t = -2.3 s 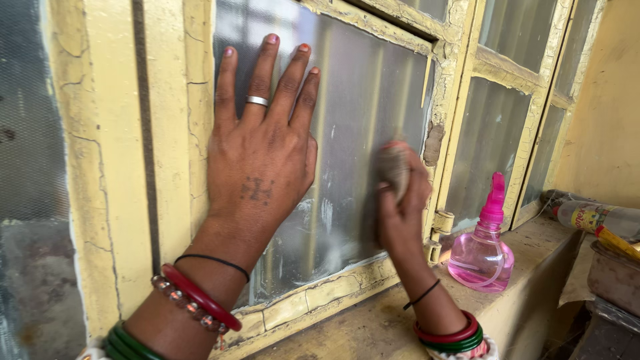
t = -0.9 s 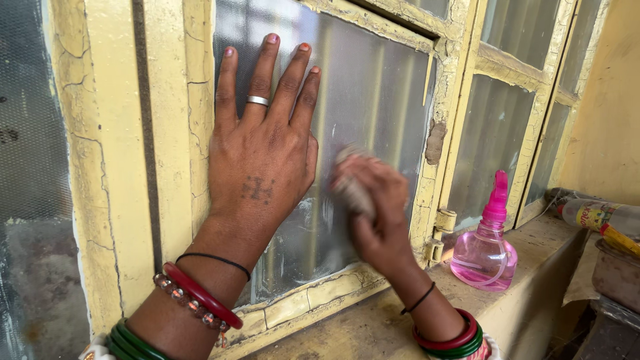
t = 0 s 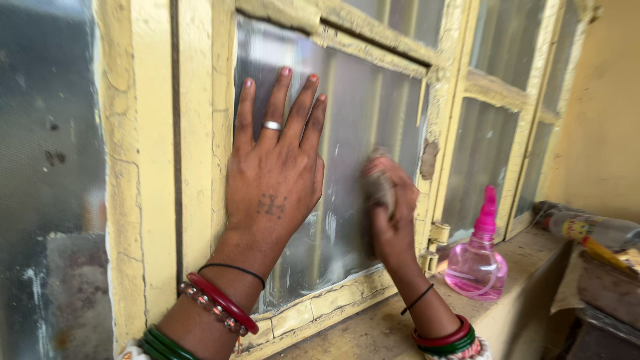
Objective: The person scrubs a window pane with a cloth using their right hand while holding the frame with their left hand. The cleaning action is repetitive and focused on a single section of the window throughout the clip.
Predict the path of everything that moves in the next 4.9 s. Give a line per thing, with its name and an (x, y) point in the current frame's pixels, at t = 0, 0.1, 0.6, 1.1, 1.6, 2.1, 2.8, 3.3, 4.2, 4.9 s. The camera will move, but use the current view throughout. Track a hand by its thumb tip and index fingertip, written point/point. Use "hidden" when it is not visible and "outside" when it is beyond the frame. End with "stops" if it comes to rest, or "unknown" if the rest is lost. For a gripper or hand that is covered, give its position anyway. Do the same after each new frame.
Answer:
beige cleaning cloth: (380, 187) (407, 175) (313, 256) (363, 162) (367, 136) (363, 147) (378, 101) (410, 132) (415, 148) (382, 149)
left hand: (315, 156)/(315, 100) (318, 155)/(318, 97) (331, 147)/(318, 104) (337, 144)/(321, 104) (336, 143)/(321, 103) (344, 142)/(329, 72) (348, 144)/(330, 84) (344, 142)/(327, 90) (346, 142)/(332, 90) (341, 143)/(328, 98)
right hand: (379, 204)/(386, 167) (402, 191)/(412, 159) (309, 285)/(281, 273) (364, 179)/(371, 140) (363, 155)/(367, 114) (307, 125)/(325, 81) (367, 114)/(393, 87) (400, 141)/(420, 115) (404, 160)/(423, 135) (376, 168)/(394, 135)

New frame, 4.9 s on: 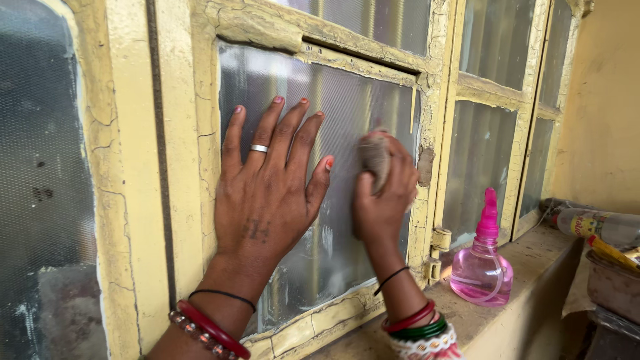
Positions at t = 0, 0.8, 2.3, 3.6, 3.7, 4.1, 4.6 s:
beige cleaning cloth: (374, 160) (375, 168) (393, 180) (319, 282) (312, 254) (254, 215) (246, 93)
left hand: (326, 159)/(312, 116) (324, 160)/(310, 115) (307, 178)/(312, 123) (323, 155)/(313, 106) (326, 152)/(315, 107) (207, 136)/(203, 70) (200, 119)/(199, 59)
right hand: (368, 179)/(385, 146) (371, 187)/(388, 149) (387, 197)/(404, 166) (323, 312)/(289, 292) (314, 274)/(294, 240) (262, 233)/(235, 189) (246, 133)/(230, 78)

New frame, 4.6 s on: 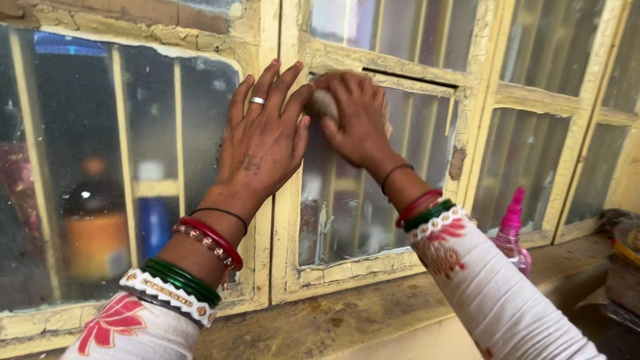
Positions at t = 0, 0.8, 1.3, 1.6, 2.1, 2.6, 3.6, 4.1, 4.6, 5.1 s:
beige cleaning cloth: (326, 104) (340, 110) (418, 116) (422, 119) (391, 119) (357, 117) (314, 120) (449, 128) (318, 245) (321, 109)
left hand: (303, 122)/(306, 88) (307, 107)/(301, 56) (278, 98)/(281, 50) (273, 108)/(277, 50) (266, 115)/(290, 62) (264, 122)/(290, 66) (270, 114)/(284, 64) (276, 109)/(262, 61) (275, 117)/(265, 66) (276, 116)/(266, 67)
right hand: (323, 129)/(318, 94) (332, 125)/(349, 88) (415, 132)/(422, 98) (414, 131)/(434, 104) (392, 135)/(394, 96) (355, 134)/(362, 95) (316, 145)/(323, 100) (439, 137)/(458, 117) (317, 257)/(302, 227) (321, 133)/(319, 95)

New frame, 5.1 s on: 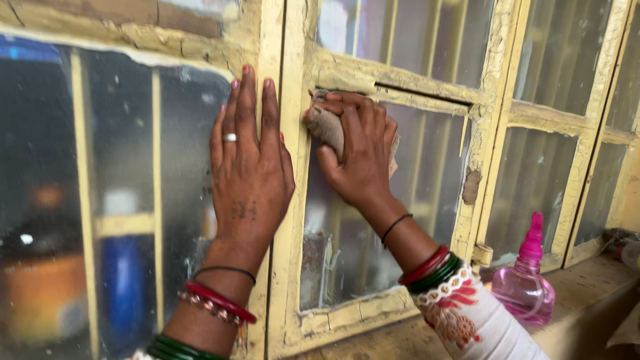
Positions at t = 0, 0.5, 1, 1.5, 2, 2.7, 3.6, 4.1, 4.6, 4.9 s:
beige cleaning cloth: (328, 128) (326, 269) (315, 126) (453, 128) (315, 148) (430, 148) (462, 137) (370, 157) (384, 178) (344, 203)
left hand: (278, 137)/(268, 79) (278, 144)/(270, 83) (282, 145)/(273, 86) (274, 144)/(267, 85) (278, 143)/(273, 84) (278, 146)/(276, 86) (275, 154)/(275, 92) (273, 152)/(273, 96) (274, 149)/(279, 100) (273, 151)/(276, 101)
right hand: (327, 155)/(326, 113) (333, 283)/(304, 265) (308, 152)/(322, 103) (444, 142)/(466, 121) (320, 172)/(334, 125) (417, 162)/(444, 140) (452, 152)/(477, 127) (363, 169)/(380, 135) (378, 186)/(395, 156) (342, 213)/(352, 176)

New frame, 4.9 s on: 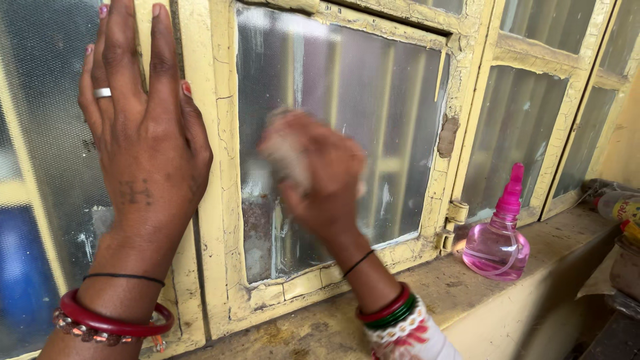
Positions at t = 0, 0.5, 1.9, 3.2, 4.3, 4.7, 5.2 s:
beige cleaning cloth: (288, 158) (323, 151) (429, 145) (287, 99) (389, 117) (280, 159) (389, 133)
left hand: (178, 91)/(160, 11) (194, 106)/(164, 17) (179, 123)/(166, 29) (177, 124)/(162, 32) (178, 124)/(188, 42) (198, 148)/(215, 84) (227, 163)/(224, 107)
right hand: (289, 170)/(293, 123) (321, 156)/(333, 115) (416, 155)/(437, 129) (289, 119)/(296, 56) (381, 140)/(402, 102) (280, 171)/(283, 126) (380, 150)/(397, 113)

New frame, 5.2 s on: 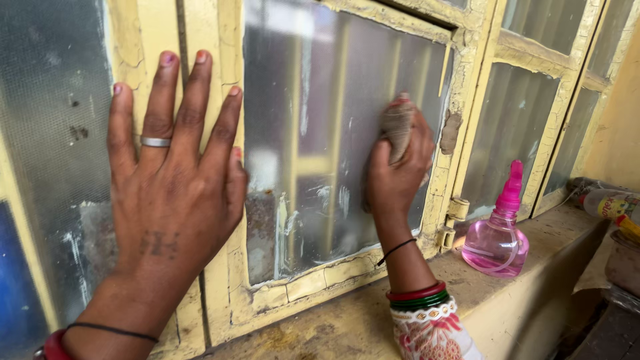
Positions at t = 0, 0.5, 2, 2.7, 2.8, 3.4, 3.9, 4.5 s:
beige cleaning cloth: (397, 128) (267, 170) (351, 153) (393, 144) (322, 173) (433, 139) (266, 210) (346, 164)
left hand: (233, 156)/(231, 96) (237, 157)/(232, 100) (239, 157)/(231, 87) (236, 157)/(230, 90) (227, 161)/(229, 93) (230, 164)/(228, 89) (226, 163)/(229, 93) (220, 159)/(223, 102)
right hand: (387, 145)/(405, 108) (271, 197)/(266, 131) (343, 158)/(362, 116) (389, 162)/(415, 126) (321, 180)/(331, 138) (416, 154)/(442, 127) (272, 228)/(258, 179) (345, 180)/(353, 134)

